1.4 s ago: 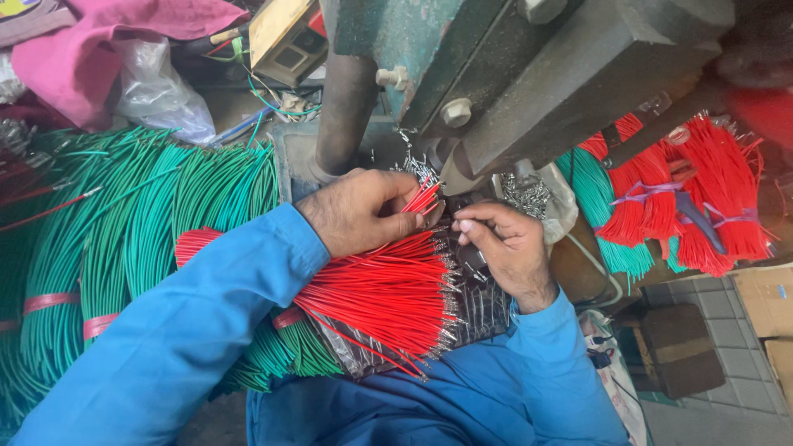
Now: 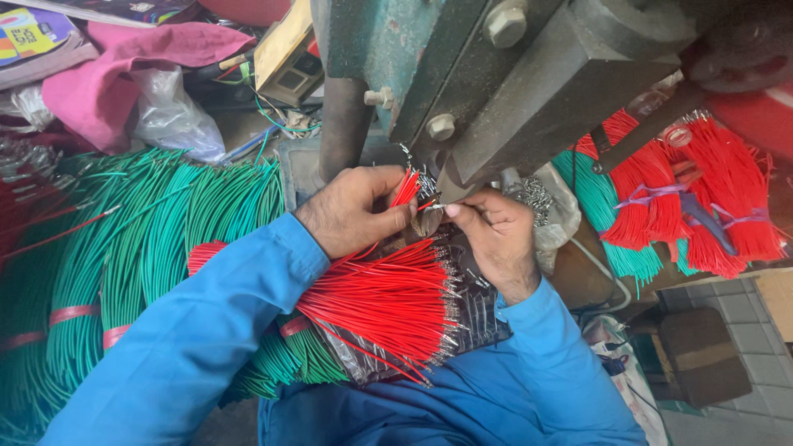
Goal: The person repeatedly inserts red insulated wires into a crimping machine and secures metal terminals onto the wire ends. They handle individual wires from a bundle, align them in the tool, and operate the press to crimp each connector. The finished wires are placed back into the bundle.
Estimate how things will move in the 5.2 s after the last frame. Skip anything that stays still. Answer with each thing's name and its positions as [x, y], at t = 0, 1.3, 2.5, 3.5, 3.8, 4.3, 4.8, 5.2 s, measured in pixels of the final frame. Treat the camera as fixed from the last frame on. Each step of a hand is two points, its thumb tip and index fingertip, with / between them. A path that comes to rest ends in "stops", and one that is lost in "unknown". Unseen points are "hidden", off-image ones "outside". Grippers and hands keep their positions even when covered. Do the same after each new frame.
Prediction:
small bunch of red wires: [404, 192] [405, 194] [418, 196] [424, 201] [429, 199] [422, 197] [416, 192] [416, 208]
small metal terminal: [437, 207] [437, 206] [448, 202] [451, 201] [456, 197] [452, 199] [444, 201] hidden
left hand: [410, 213]/[411, 205] [411, 217]/[416, 203] [418, 220]/[425, 201] [424, 221]/[427, 202] [425, 223]/[430, 201] [427, 219]/[431, 205] [424, 212]/[415, 212] [416, 231]/[415, 223]
right hand: [451, 210]/[448, 205] [448, 210]/[444, 204] [456, 210]/[452, 198] [462, 209]/[459, 199] [466, 207]/[464, 197] [464, 206]/[461, 196] [454, 205]/[450, 199] [478, 259]/[475, 245]

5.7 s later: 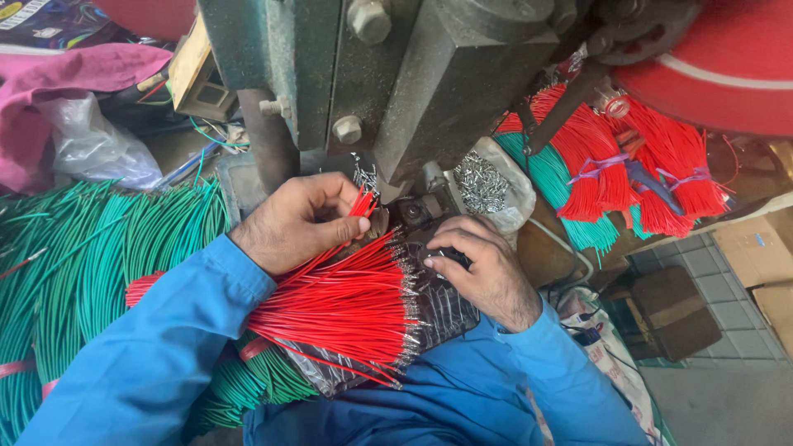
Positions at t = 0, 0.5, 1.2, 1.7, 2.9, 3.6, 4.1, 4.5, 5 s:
small bunch of red wires: [361, 207] [351, 205] [353, 203] [351, 193] [358, 198] [361, 201] [361, 201] [359, 197] [358, 194]
small metal terminal: [435, 253] [414, 219] [388, 208] [386, 204] hidden hidden hidden hidden hidden
small metal terminal: hidden hidden hidden hidden hidden [453, 231] [426, 215] [402, 201] [390, 203]
right hand: [432, 264]/[433, 251] [426, 227]/[421, 217] [402, 211]/[398, 204] [395, 208]/[393, 206] [444, 260]/[444, 248] [448, 237]/[445, 223] [430, 217]/[425, 209] [413, 199]/[408, 192] [400, 204]/[396, 204]

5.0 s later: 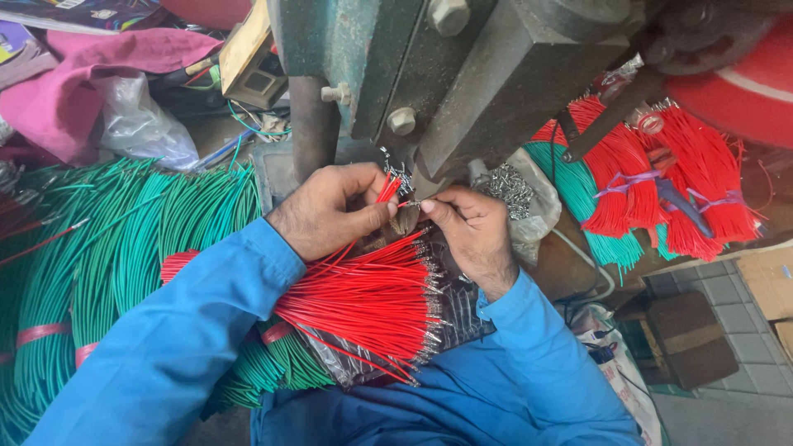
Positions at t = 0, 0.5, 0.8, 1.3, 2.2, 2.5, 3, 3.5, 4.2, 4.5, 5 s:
left hand: [392, 213]/[378, 214] [392, 213]/[383, 213] [391, 215]/[381, 214] [395, 209]/[383, 216] [395, 207]/[390, 209] [394, 207]/[396, 200] [391, 207]/[395, 198] [390, 209]/[382, 207] [393, 214]/[384, 211] stops
right hand: [426, 206]/[422, 205] [424, 206]/[422, 205] [423, 206]/[421, 205] [425, 207]/[423, 206] [428, 197]/[430, 195] [428, 198]/[429, 196] [455, 223]/[451, 212] [459, 268]/[460, 259] [453, 292]/[453, 281] [456, 273]/[458, 264] [458, 247]/[455, 234]

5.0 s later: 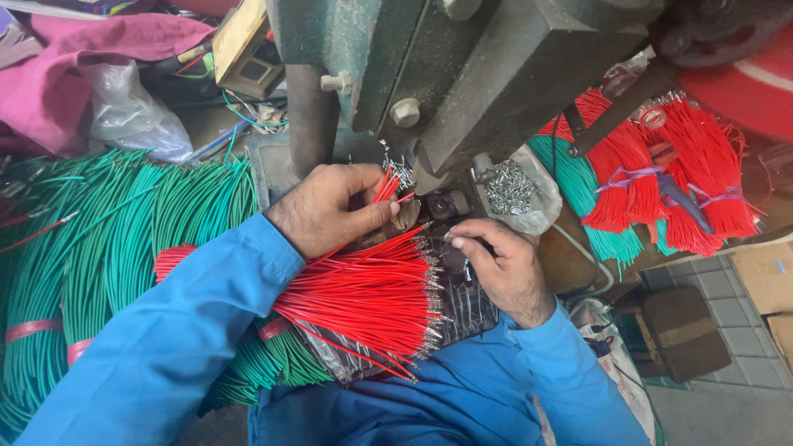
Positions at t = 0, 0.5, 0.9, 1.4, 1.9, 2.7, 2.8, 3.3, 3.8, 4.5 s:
small metal terminal: hidden hidden hidden hidden hidden [467, 223] [461, 217] [424, 197] [415, 198] [414, 197]
right hand: [457, 242]/[453, 229] [466, 237]/[463, 228] [463, 239]/[461, 228] [442, 264]/[438, 246] [467, 248]/[463, 226] [473, 228]/[467, 213] [467, 221]/[463, 210] [436, 198]/[431, 194] [424, 199]/[419, 195] [423, 200]/[420, 200]

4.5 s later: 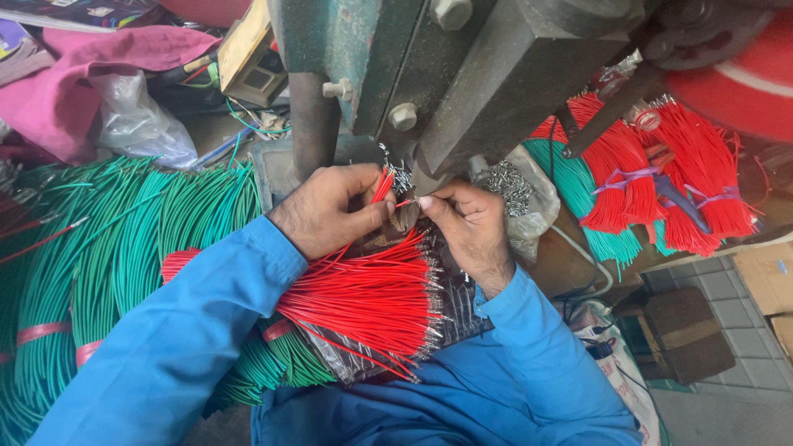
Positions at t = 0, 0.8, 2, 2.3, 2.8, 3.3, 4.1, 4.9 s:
small metal terminal: hidden hidden [435, 242] [461, 235] [444, 199] [427, 201] [428, 198] [415, 197]
right hand: [423, 202]/[421, 202] [424, 201]/[420, 200] [441, 251]/[441, 236] [463, 238]/[462, 226] [446, 214]/[448, 204] [437, 210]/[433, 200] [438, 205]/[436, 194] [425, 202]/[423, 199]

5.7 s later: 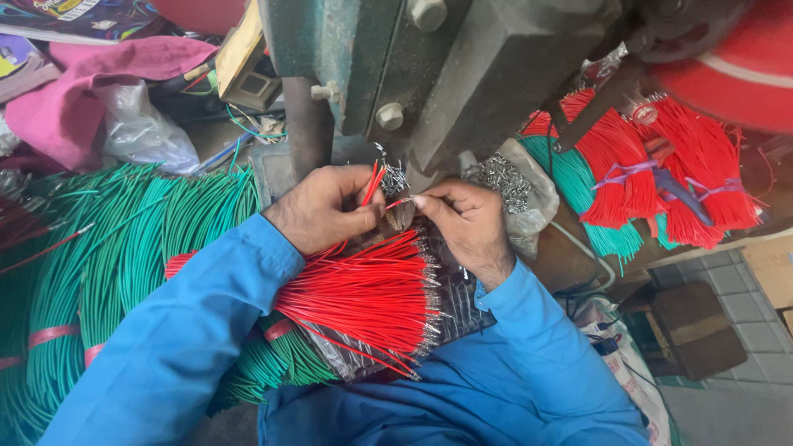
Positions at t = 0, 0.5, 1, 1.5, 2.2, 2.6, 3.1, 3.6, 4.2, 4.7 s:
small bunch of red wires: [372, 187] [386, 192] [384, 195] [382, 191] [381, 193] [383, 195] stops
small metal terminal: hidden [461, 262] [435, 195] [412, 199] [409, 201] stops
right hand: [421, 202]/[417, 199] [466, 272]/[469, 256] [447, 205]/[439, 197] [420, 205]/[418, 201] stops

